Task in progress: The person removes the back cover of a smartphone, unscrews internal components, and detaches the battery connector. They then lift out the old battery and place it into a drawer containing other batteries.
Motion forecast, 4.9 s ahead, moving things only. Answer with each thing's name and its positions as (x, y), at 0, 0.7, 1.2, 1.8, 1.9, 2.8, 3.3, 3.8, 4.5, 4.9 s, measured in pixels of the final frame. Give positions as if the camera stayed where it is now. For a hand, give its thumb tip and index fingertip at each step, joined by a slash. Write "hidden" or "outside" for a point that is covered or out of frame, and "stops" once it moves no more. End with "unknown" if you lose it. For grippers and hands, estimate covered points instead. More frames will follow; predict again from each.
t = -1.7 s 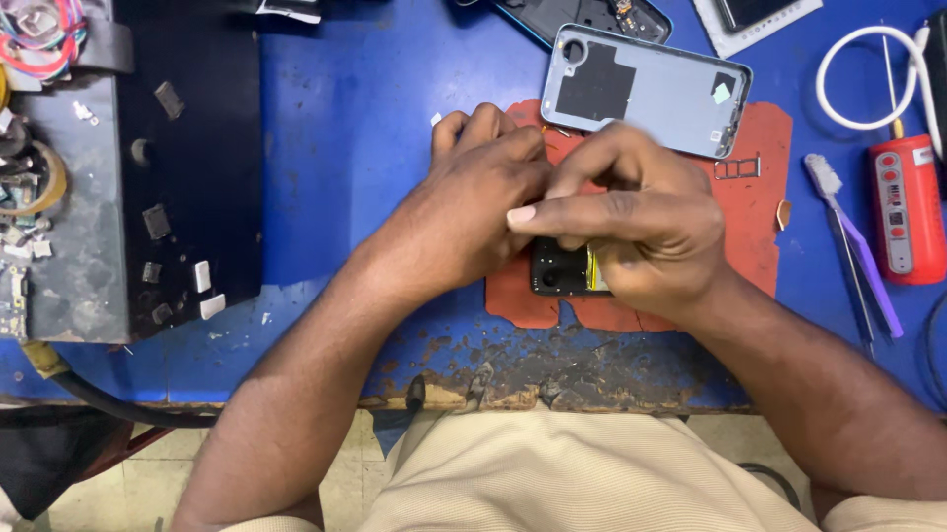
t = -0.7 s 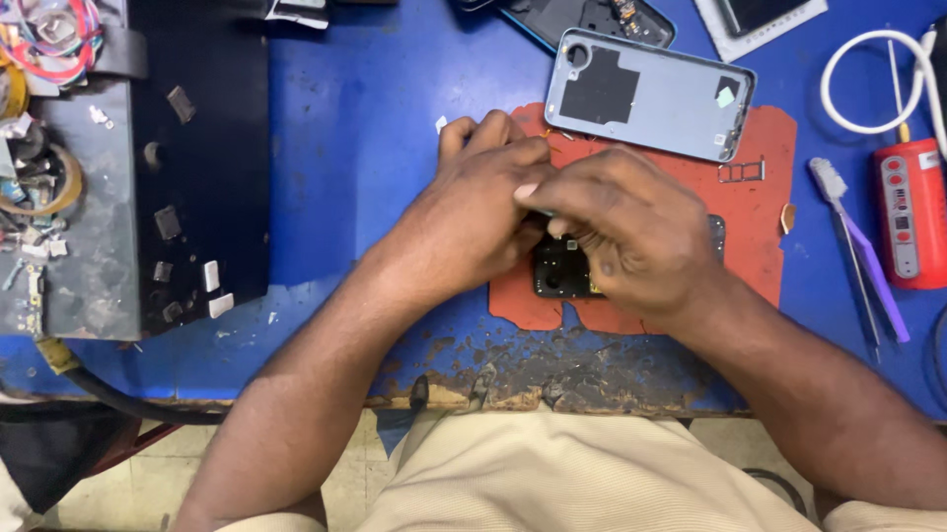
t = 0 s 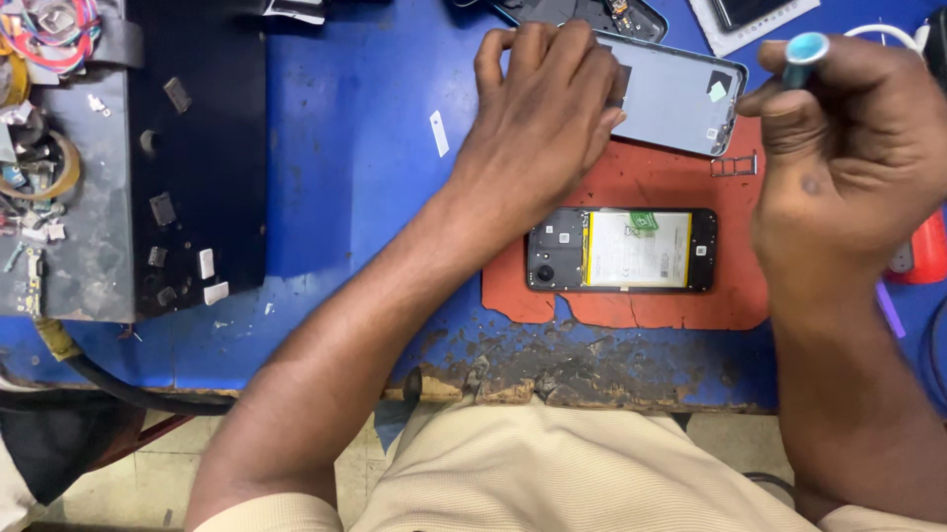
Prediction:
teal precision screwdriver: (799, 62) (569, 223) (565, 228) (565, 229) (563, 228) hidden hidden hidden (658, 181) (686, 171)
left hand: (616, 115)/(604, 83) (516, 214)/(529, 207) (518, 217)/(528, 209) (521, 216)/(528, 211) (519, 216)/(527, 211) (524, 214)/(529, 202) (522, 216)/(529, 201) (516, 215)/(526, 205) (518, 242)/(517, 229) (528, 227)/(524, 204)
right hand: (775, 109)/(794, 78) (557, 230)/(568, 185) (559, 230)/(566, 192) (556, 233)/(565, 196) (552, 234)/(557, 198) (563, 222)/(506, 219) (570, 230)/(513, 231) (569, 223)/(512, 217) (657, 162)/(676, 142) (704, 156)/(721, 132)

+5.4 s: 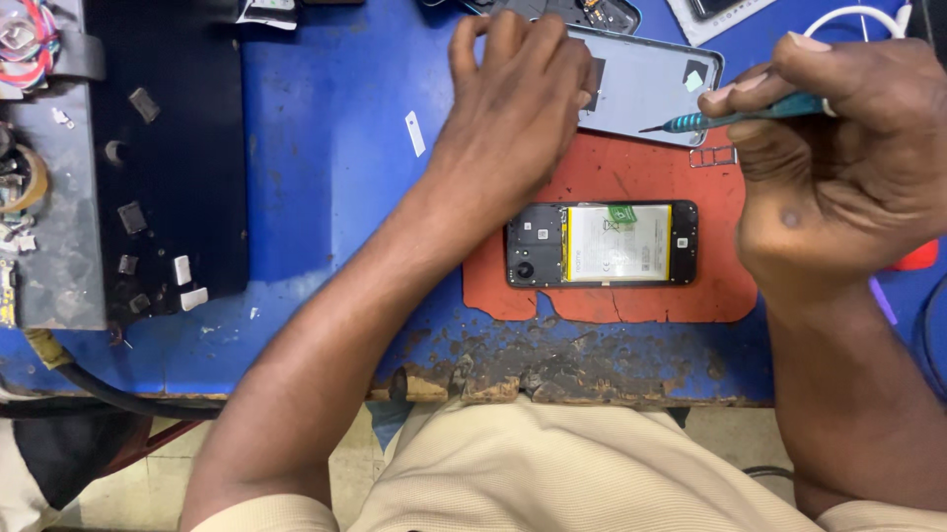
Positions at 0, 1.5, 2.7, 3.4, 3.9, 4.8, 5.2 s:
teal precision screwdriver: (735, 115) hidden (551, 249) (671, 166) hidden hidden hidden
left hand: (585, 88)/(586, 73) (516, 221)/(519, 210) (513, 229)/(522, 218) (557, 99)/(559, 89) (519, 131)/(517, 122) (543, 241)/(550, 219) (541, 270)/(553, 244)
right hand: (730, 122)/(790, 79) (554, 252)/(496, 262) (584, 239)/(537, 241) (658, 172)/(702, 129) (603, 241)/(572, 233) (614, 289)/(568, 280) (607, 288)/(569, 286)

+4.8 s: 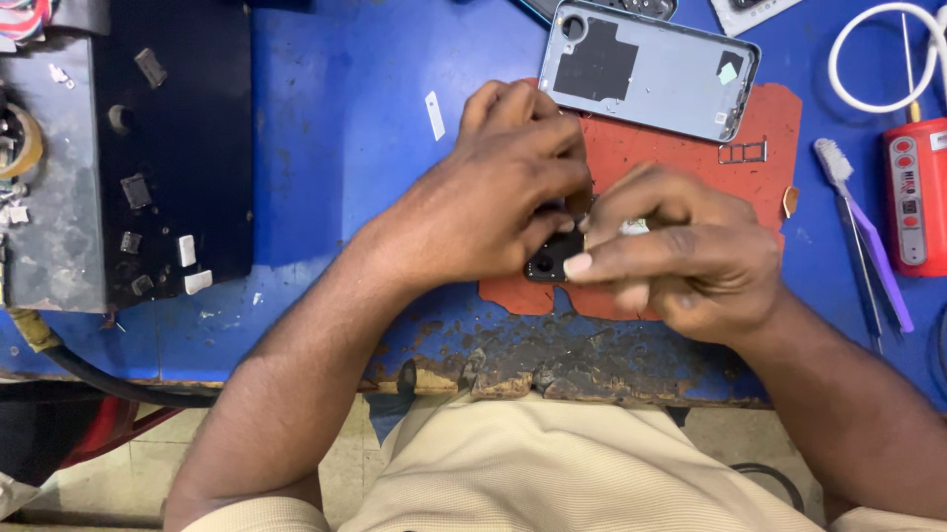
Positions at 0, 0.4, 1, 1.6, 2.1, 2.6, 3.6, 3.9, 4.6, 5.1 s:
teal precision screwdriver: hidden hidden hidden (628, 239) (787, 149) (815, 128) (811, 121) hidden hidden hidden
left hand: (561, 228)/(570, 205) (558, 259)/(572, 232) (563, 259)/(577, 229) (579, 271)/(594, 242) (591, 242)/(579, 228) (576, 256)/(577, 230) (625, 69)/(629, 55) (574, 169)/(579, 156) (540, 199)/(552, 191) (544, 201)/(553, 192)
right hand: (635, 279)/(592, 267) (629, 277)/(595, 272) (627, 262)/(593, 264) (692, 227)/(661, 212) (818, 133)/(887, 99) (839, 129)/(920, 100) (815, 121)/(902, 87) (630, 254)/(635, 237) (570, 287)/(554, 274) (556, 291)/(545, 273)

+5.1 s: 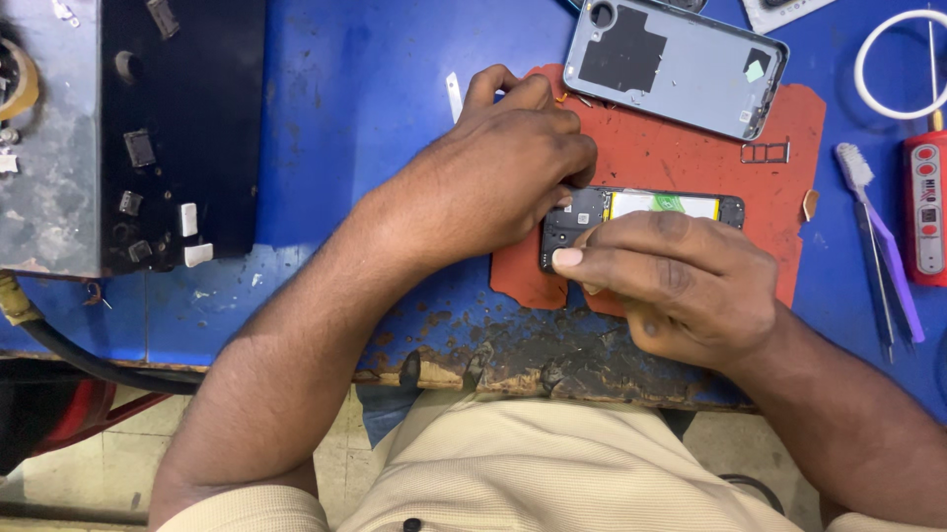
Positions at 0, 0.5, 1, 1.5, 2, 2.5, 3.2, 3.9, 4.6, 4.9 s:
teal precision screwdriver: hidden (566, 272) (573, 273) (581, 273) (589, 274) (616, 256) hidden hidden (604, 299) hidden
left hand: (557, 192)/(567, 184) (557, 196)/(567, 182) (565, 196)/(570, 179) (561, 198)/(566, 181) (559, 193)/(566, 182) (538, 251)/(538, 245) (548, 297)/(560, 254) (550, 282)/(561, 254) (552, 283)/(557, 240) (557, 181)/(565, 159)
right hand: (571, 280)/(567, 258) (564, 292)/(525, 297) (592, 275)/(534, 277) (581, 278)/(528, 293) (564, 280)/(538, 287) (670, 242)/(642, 222) (656, 280)/(598, 252) (623, 274)/(597, 262) (601, 309)/(566, 323) (608, 287)/(572, 292)

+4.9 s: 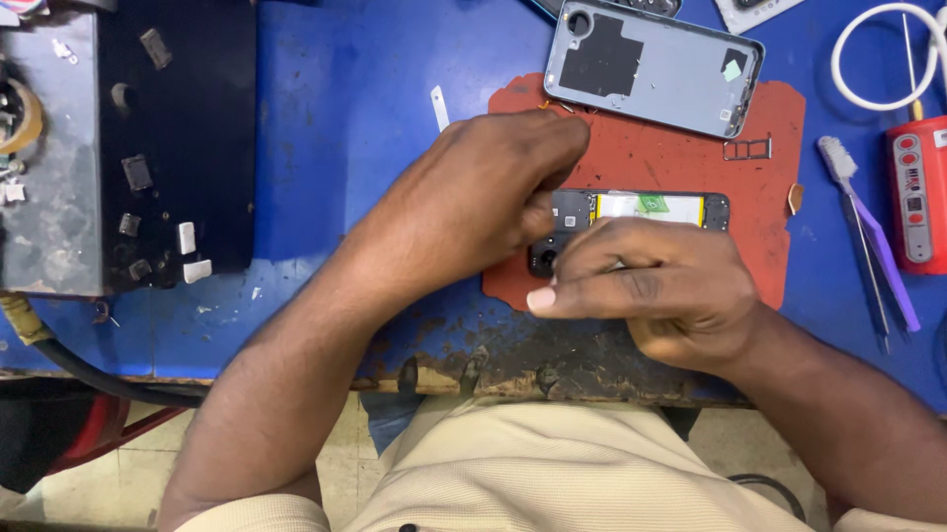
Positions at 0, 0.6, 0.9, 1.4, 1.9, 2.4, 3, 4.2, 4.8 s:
teal precision screwdriver: hidden hidden hidden (601, 267) (713, 179) (836, 84) (769, 110) (794, 203) (794, 203)
black plastic motherboard cover: (559, 232) (559, 232) (559, 232) (559, 232) (559, 232) (559, 232) (559, 232) (569, 238) (566, 251)
left hand: (536, 192)/(542, 171) (547, 155)/(569, 136) (530, 173)/(557, 159) (550, 214)/(540, 186) (572, 252)/(575, 233) (638, 73)/(641, 64) (549, 281)/(554, 256) (565, 280)/(573, 187) (565, 303)/(582, 197)
right hand: (591, 293)/(550, 301) (605, 287)/(550, 302) (594, 283)/(539, 291) (622, 288)/(576, 276) (770, 178)/(788, 160) (858, 109)/(915, 58) (814, 118)/(831, 77) (658, 280)/(606, 222) (657, 304)/(587, 252)

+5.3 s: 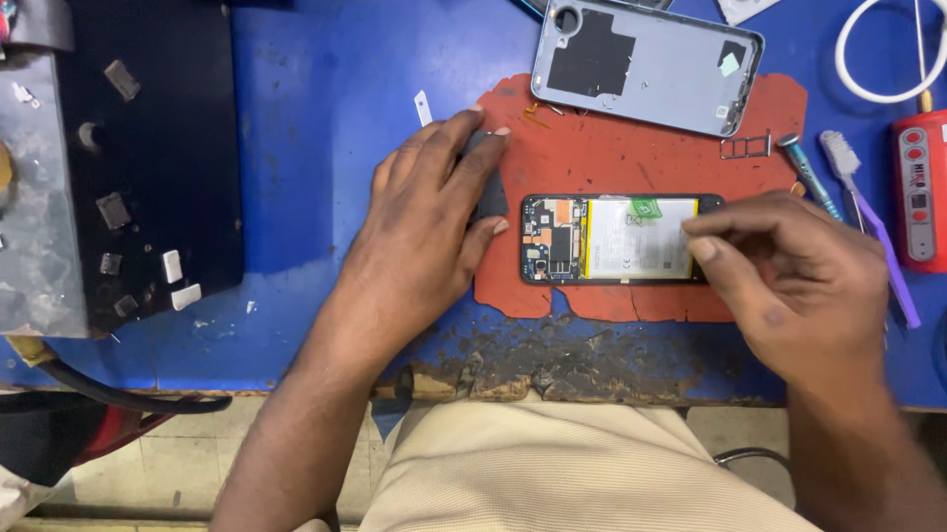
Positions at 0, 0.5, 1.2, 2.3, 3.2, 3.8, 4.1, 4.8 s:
black plastic motherboard cover: (488, 180) (470, 160) stops
left hand: (499, 225)/(499, 133) (550, 276)/(563, 215) (527, 257)/(552, 221) (582, 227)/(570, 196) (573, 237)/(579, 208) (566, 222)/(576, 205) (584, 206)/(584, 188) (589, 307)/(606, 196)
right hand: (699, 242)/(702, 224) (649, 209)/(650, 196) (653, 212)/(651, 201) (647, 219)/(654, 202) (651, 223)/(659, 203) (654, 222)/(660, 205) (656, 216)/(658, 199) (652, 210)/(666, 201)

